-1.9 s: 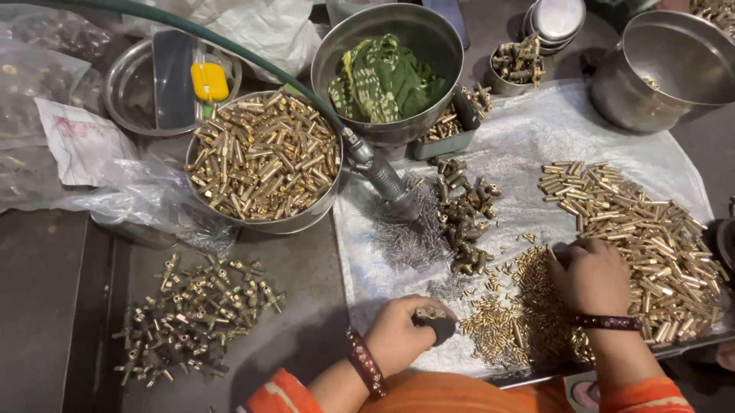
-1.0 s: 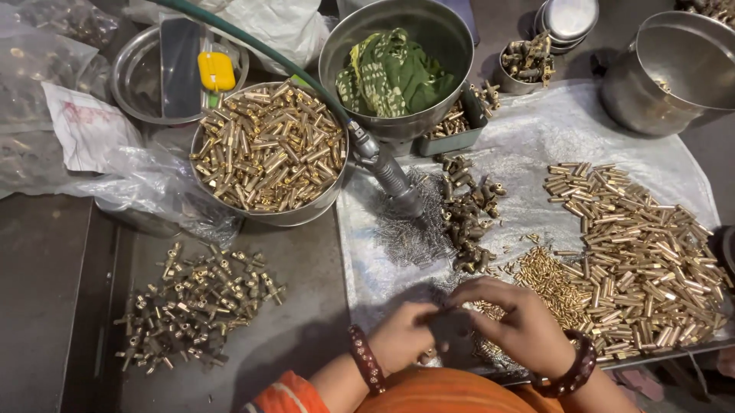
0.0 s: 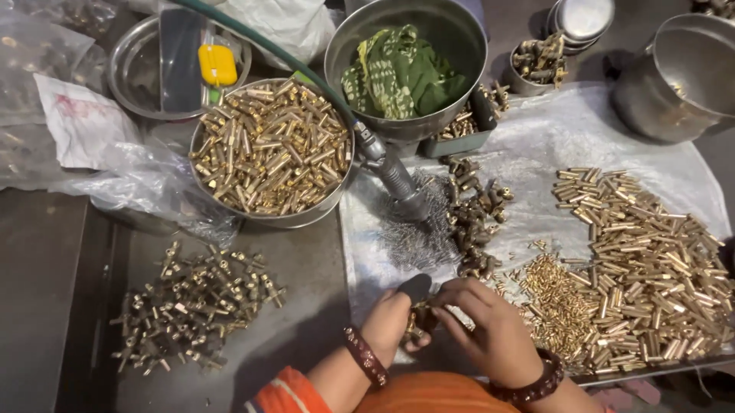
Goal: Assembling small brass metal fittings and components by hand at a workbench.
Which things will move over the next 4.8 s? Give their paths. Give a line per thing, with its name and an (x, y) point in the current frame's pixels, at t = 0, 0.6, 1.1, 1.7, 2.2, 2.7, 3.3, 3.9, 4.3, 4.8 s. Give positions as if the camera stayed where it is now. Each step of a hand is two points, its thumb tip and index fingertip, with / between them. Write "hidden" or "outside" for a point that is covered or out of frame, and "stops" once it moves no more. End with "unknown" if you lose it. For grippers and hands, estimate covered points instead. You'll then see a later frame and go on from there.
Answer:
brass valve body: (423, 313) (452, 290) (474, 273) stops
brass valve body: hidden hidden hidden (417, 295) (428, 300) (433, 322) (436, 324) (443, 312) stops
left hand: (420, 279)/(431, 305) (430, 304)/(439, 316) (445, 301)/(451, 306) (427, 311)/(439, 295) (441, 317)/(446, 309) (439, 335)/(448, 321) (441, 340)/(451, 335) (454, 327)/(466, 321) stops
right hand: (442, 315)/(441, 301) (457, 298)/(461, 288) (500, 283)/(496, 265) (503, 296)/(486, 279) (483, 294)/(482, 277) (459, 330)/(450, 316) (459, 330)/(459, 317) (587, 276)/(593, 261) (596, 257)/(603, 247) (593, 259)/(606, 250)

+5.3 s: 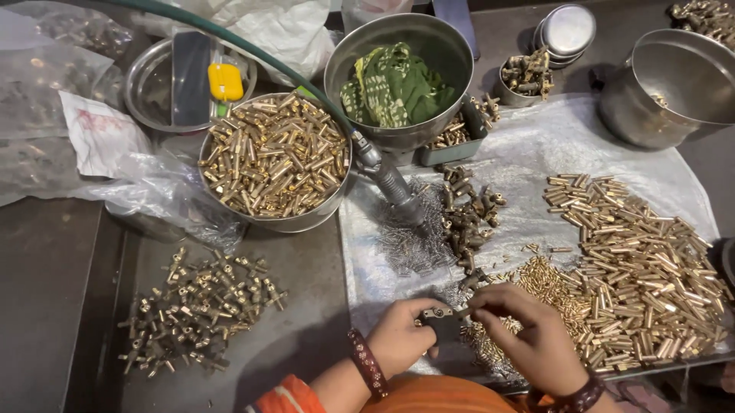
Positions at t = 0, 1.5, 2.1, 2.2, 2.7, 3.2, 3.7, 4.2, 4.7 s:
brass valve body: (438, 312) (433, 322) (433, 323) (433, 323) (432, 323) (434, 328) stops
short brass tube: (463, 312) (454, 313) (453, 314) (453, 315) (459, 310) (456, 316) (454, 318) (452, 321) (447, 321)
left hand: (446, 327)/(455, 321) (433, 340)/(448, 332) (432, 342)/(446, 335) (433, 342)/(447, 334) (433, 342)/(447, 333) (434, 345)/(451, 331) (433, 345)/(450, 331) (434, 346)/(449, 337) (436, 349)/(451, 337)
right hand: (483, 317)/(479, 303) (469, 315)/(462, 301) (467, 319)/(457, 300) (466, 319)/(456, 300) (473, 315)/(460, 297) (469, 318)/(455, 300) (466, 321)/(452, 303) (463, 325)/(450, 307) (463, 328)/(451, 310)

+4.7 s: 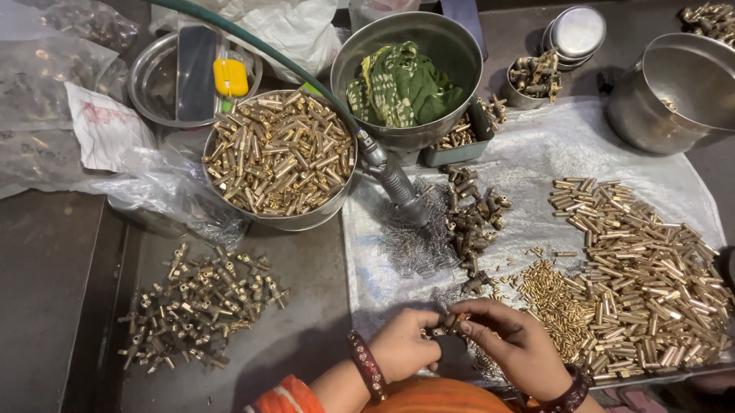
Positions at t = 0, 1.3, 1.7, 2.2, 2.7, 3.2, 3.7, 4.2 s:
brass valve body: (436, 332) (435, 350) (432, 335) (414, 319) stops
left hand: (439, 349)/(455, 338) (452, 329)/(459, 343) (438, 313)/(447, 327) (421, 285)/(432, 306) (422, 290)/(436, 313) stops
right hand: (467, 329)/(455, 311) (461, 343)/(449, 310) (478, 330)/(471, 300) (482, 334)/(475, 300) (486, 330)/(481, 312) (501, 314)/(505, 296) (502, 314)/(505, 303) (493, 318)/(495, 303)

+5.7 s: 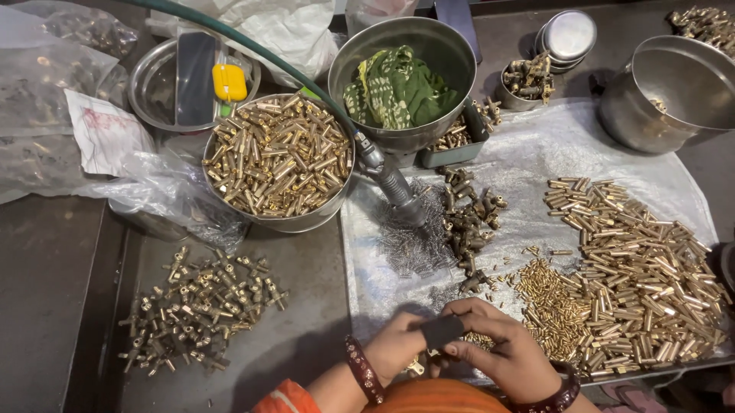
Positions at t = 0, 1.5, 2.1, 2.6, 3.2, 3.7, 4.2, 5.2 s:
brass valve body: (434, 352) (411, 318) (413, 322) (425, 330) (418, 328) (413, 329) (400, 338) hidden
left hand: (446, 329)/(453, 346) (408, 293)/(425, 318) (409, 300)/(426, 318) (421, 294)/(435, 315) (416, 292)/(428, 319) (410, 295)/(420, 320) (398, 308)/(405, 329) (238, 310)/(202, 264)
right hand: (454, 349)/(446, 337) (489, 307)/(486, 297) (478, 302)/(483, 293) (445, 334)/(441, 320) (432, 335)/(434, 321) (425, 337)/(426, 323) (407, 338)/(410, 328) (406, 329)/(410, 321)

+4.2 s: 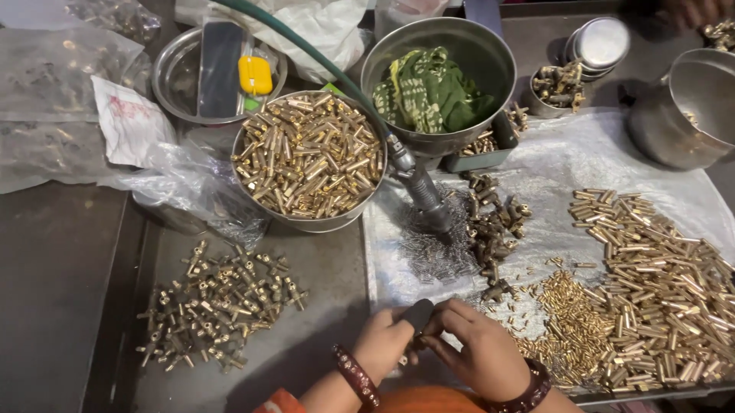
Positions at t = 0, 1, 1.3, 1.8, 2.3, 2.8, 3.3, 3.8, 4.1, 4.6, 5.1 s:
brass valve body: hidden hidden hidden (288, 293) (429, 293) (478, 304) (479, 319) (472, 312) (476, 318) (486, 335) (478, 340)
short brass tube: hidden hidden hidden hidden hidden hidden hidden hidden (502, 315) (494, 323) (488, 329)
left hand: (417, 310)/(422, 330) (253, 304)/(219, 257) (248, 300)/(213, 256) (302, 294)/(293, 261) (456, 308)/(463, 299) (476, 313)/(485, 301) (475, 338)/(489, 323) (488, 328)/(489, 324) (475, 337)/(491, 321) (479, 352)/(493, 344) (483, 311)/(479, 344)
right hand: (430, 341)/(432, 331) (427, 332)/(432, 324) (444, 341)/(447, 332) (509, 293)/(508, 277) (532, 273)/(529, 255) (504, 299)/(510, 292) (504, 324)/(504, 314) (581, 260)/(585, 251) (510, 320)/(504, 307) (512, 322)/(503, 313) (500, 335)/(494, 321)

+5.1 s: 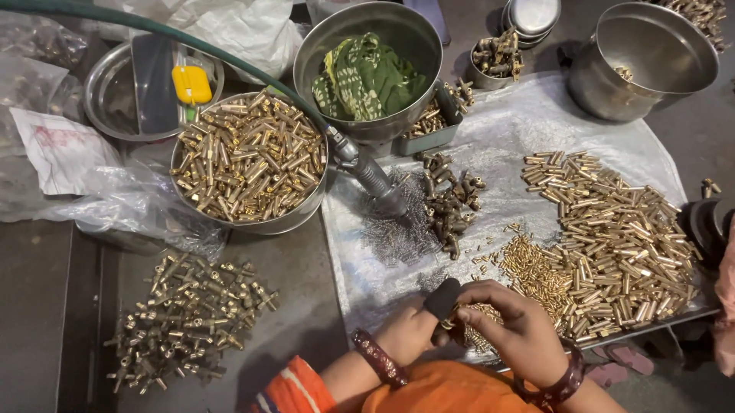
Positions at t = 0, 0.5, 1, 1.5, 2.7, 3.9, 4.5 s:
brass valve body: (447, 322) (429, 311) (429, 294) (430, 307) (433, 322) hidden hidden
left hand: (448, 294)/(450, 326) (432, 290)/(437, 317) (431, 271)/(439, 305) (427, 276)/(442, 300) (433, 298)/(445, 315) (429, 314)/(433, 293) (424, 322)/(431, 315)
right hand: (467, 315)/(460, 302) (504, 250)/(500, 239) (477, 266)/(477, 257) (450, 308)/(449, 297) (447, 318)/(451, 308) (459, 270)/(455, 257) (425, 272)/(426, 264)

